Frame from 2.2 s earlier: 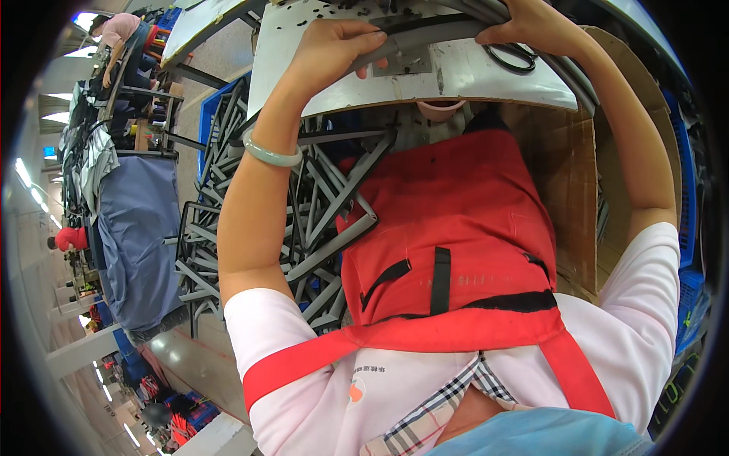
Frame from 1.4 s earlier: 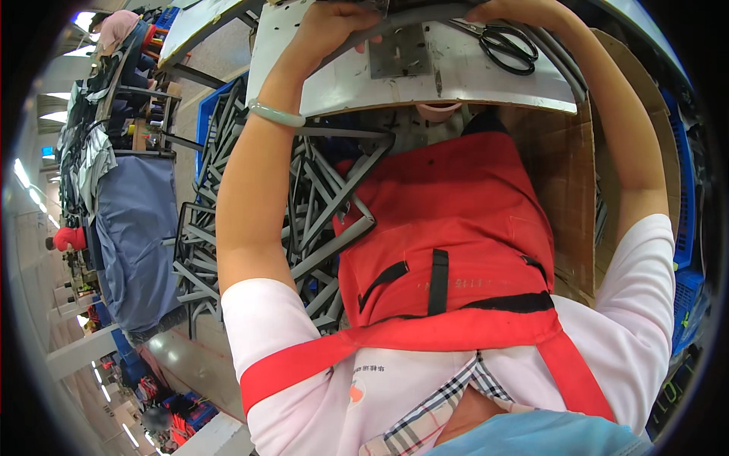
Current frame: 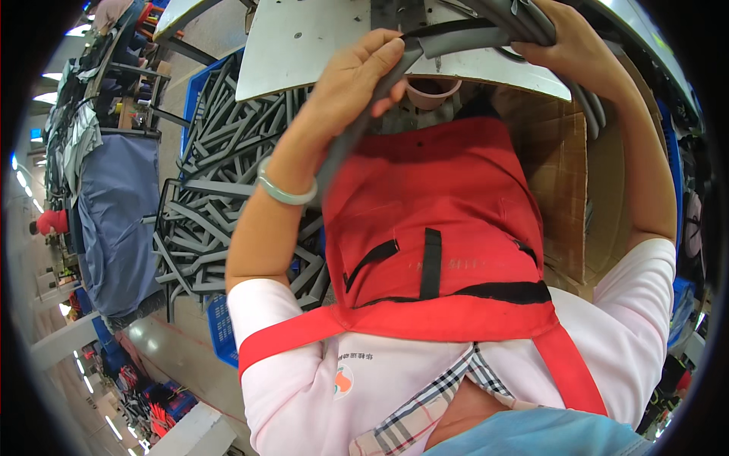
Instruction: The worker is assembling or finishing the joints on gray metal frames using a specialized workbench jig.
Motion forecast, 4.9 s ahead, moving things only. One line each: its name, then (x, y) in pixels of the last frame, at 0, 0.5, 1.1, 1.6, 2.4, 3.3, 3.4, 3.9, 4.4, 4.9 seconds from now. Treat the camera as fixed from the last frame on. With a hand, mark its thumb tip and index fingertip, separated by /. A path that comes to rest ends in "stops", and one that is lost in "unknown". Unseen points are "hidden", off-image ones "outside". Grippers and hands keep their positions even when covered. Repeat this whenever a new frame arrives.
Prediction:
bundle of gray fabric strips: (535, 28) (529, 42) (523, 32) (451, 36) (514, 37) (539, 37) (539, 38) (545, 41) (605, 131) (572, 158)
chain of linked gray fabric strips: (393, 71) (392, 18) (371, 4) (322, 74) (391, 75) (381, 11) (381, 11) (376, 2) (311, 58) (297, 55)
left hand: (391, 55)/(400, 46) (377, 19)/(375, 17) (365, 2)/(369, 5) (357, 17)/(357, 29) (380, 78)/(385, 82) (371, 6)/(369, 7) (370, 5)/(369, 5) outside (309, 52)/(308, 55) (294, 48)/(296, 55)
right hand: (512, 48)/(511, 16) (503, 32)/(488, 5) (475, 5)/outside (452, 64)/(441, 32) (551, 88)/(518, 39) (505, 21)/(507, 6) (507, 19)/(508, 5) (516, 19)/(516, 5) unknown

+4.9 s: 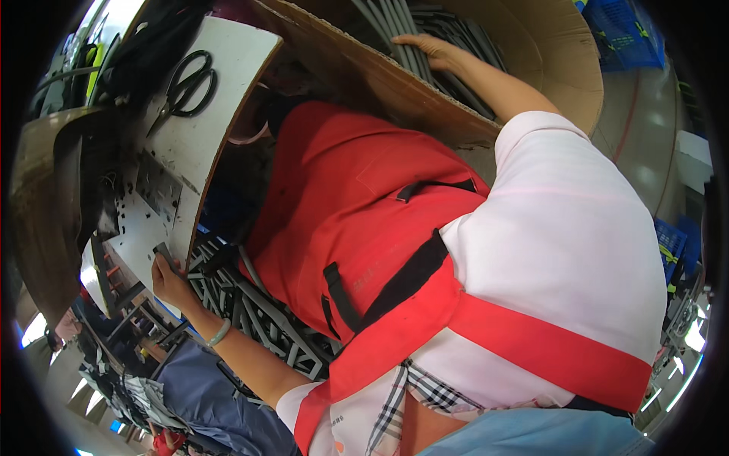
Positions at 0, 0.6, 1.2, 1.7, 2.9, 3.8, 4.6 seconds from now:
chain of linked gray fabric strips: (163, 253) (195, 240) (255, 246) (234, 319) (135, 205) (201, 252) (140, 215)
bundle of gray fabric strips: hidden hidden hidden hidden hidden (183, 212) (146, 147)
left hand: (157, 256)/(163, 252) (182, 228)/(186, 223) (254, 251)/(246, 244) (300, 276)/(288, 264) (131, 213)/(135, 203) (193, 257)/(196, 246) (131, 230)/(133, 218)
right hand: (394, 40)/(390, 45) (430, 35)/(427, 23) (276, 169)/(266, 170) (315, 263)/(251, 291) (140, 179)/(123, 170) (194, 219)/(175, 212) (160, 161)/(132, 146)

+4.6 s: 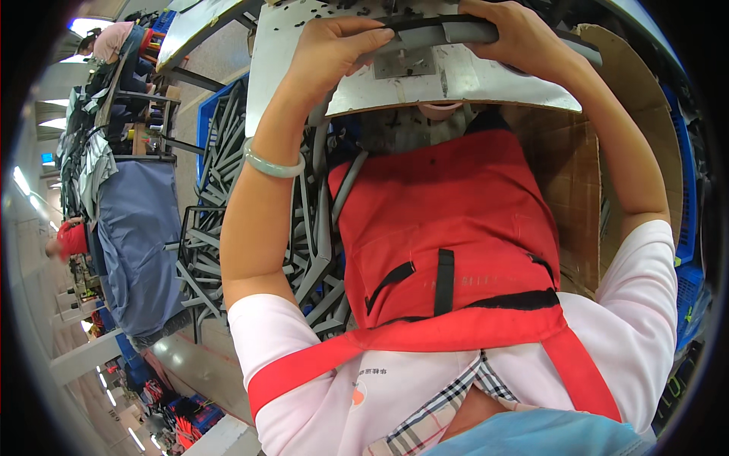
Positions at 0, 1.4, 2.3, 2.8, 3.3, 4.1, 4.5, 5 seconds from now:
chain of linked gray fabric strips: (399, 38) (329, 57) (404, 132) (427, 128) (390, 47) (313, 90) (371, 171) (388, 165)
bundle of gray fabric strips: (478, 30) (455, 4) (502, 83) (485, 75) (481, 26) (498, 19) (487, 106) (483, 82)
left hand: (391, 33)/(385, 30) (359, 10)/(366, 6) (393, 129)/(391, 126) (415, 104)/(406, 82) (379, 42)/(379, 41) (335, 22)/(341, 31) (454, 20)/(453, 30) (387, 137)/(416, 163)
right hand: (476, 49)/(465, 12) (470, 11)/outside (510, 106)/(488, 48) (494, 91)/(477, 49) (477, 54)/(484, 22) (485, 41)/(483, 19) (394, 136)/(389, 127) (479, 113)/(474, 73)

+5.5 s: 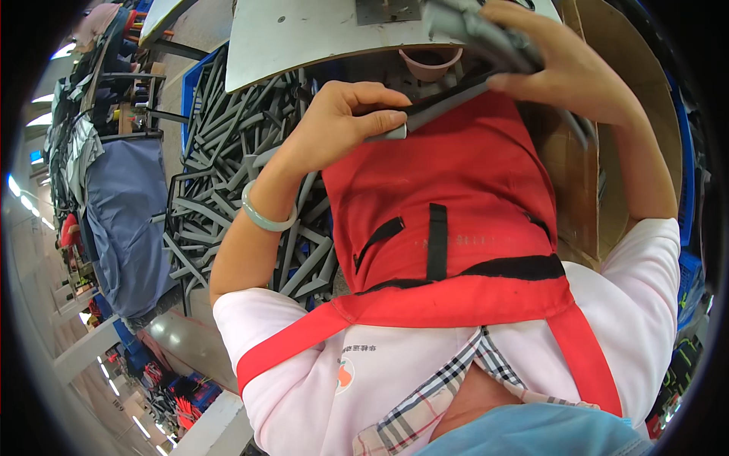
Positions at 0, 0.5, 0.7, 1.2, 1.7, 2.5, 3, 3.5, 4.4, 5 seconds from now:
chain of linked gray fabric strips: (404, 123) (403, 42) (395, 2) outside outside (392, 37) outside outside (377, 46) outside
bundle of gray fabric strips: (501, 43) (483, 13) outside outside (554, 22) outside (526, 1) outside (505, 10) (545, 9)
left hand: (400, 116)/(406, 104) (393, 39)/(387, 37) (386, 0)/outside outside outside (377, 32)/(377, 44) outside outside (379, 44)/(381, 68) outside
right hand: (498, 78)/(487, 39) (485, 40)/outside (468, 10)/outside outside outside (479, 17)/outside outside outside (499, 33)/outside outside

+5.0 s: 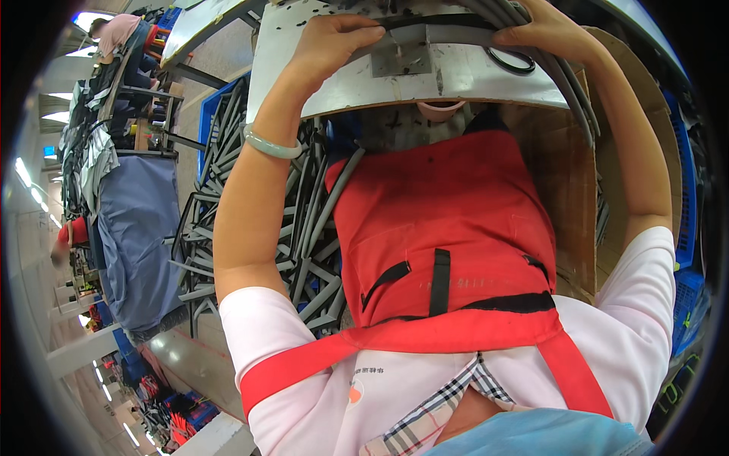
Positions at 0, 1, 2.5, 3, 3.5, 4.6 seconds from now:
chain of linked gray fabric strips: (387, 38) (334, 86) (309, 79) (306, 80) (555, 228) (423, 215)
bundle of gray fabric strips: (544, 57) (615, 94) (585, 257) hidden hidden hidden
left hand: (381, 36)/(376, 30) (332, 73)/(327, 71) (316, 68)/(305, 66) (313, 67)/(301, 66) (548, 217)/(555, 209) (424, 208)/(412, 215)

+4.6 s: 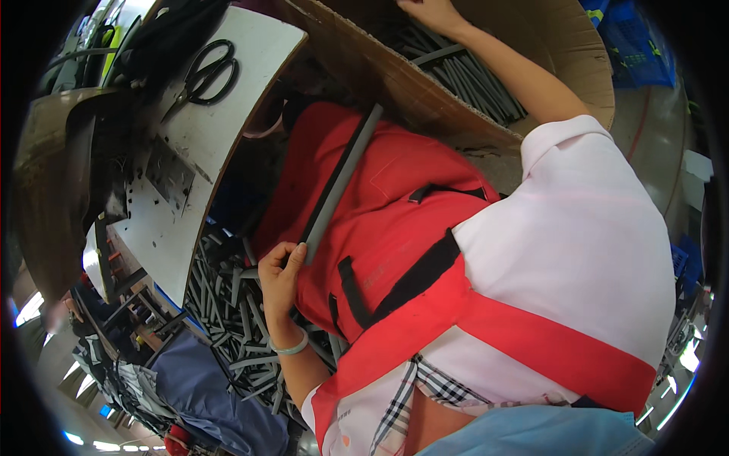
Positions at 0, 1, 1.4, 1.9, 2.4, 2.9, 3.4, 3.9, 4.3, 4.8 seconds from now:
chain of linked gray fabric strips: (310, 251) (330, 230) (331, 231) (331, 233) (331, 233) (324, 236) (292, 228) (166, 210) (158, 191) (141, 198)
gray fabric strip: (436, 54) (427, 72) hidden hidden hidden hidden hidden hidden hidden hidden
left hand: (303, 247)/(303, 258) (327, 224)/(330, 238) (326, 224)/(330, 237) (324, 223)/(329, 237) (324, 225)/(328, 238) (319, 235)/(320, 243) (284, 217)/(293, 220) (157, 223)/(157, 217) (150, 203)/(152, 195) (131, 198)/(135, 189)
right hand: (397, 14)/(394, 7) (431, 96)/(421, 94) (471, 103)/(462, 97) (477, 66)/(481, 66) (477, 69)/(479, 67) (453, 38)/(452, 34) (318, 207)/(277, 199) (184, 164)/(158, 160) (176, 150)/(147, 146) (149, 171)/(129, 160)

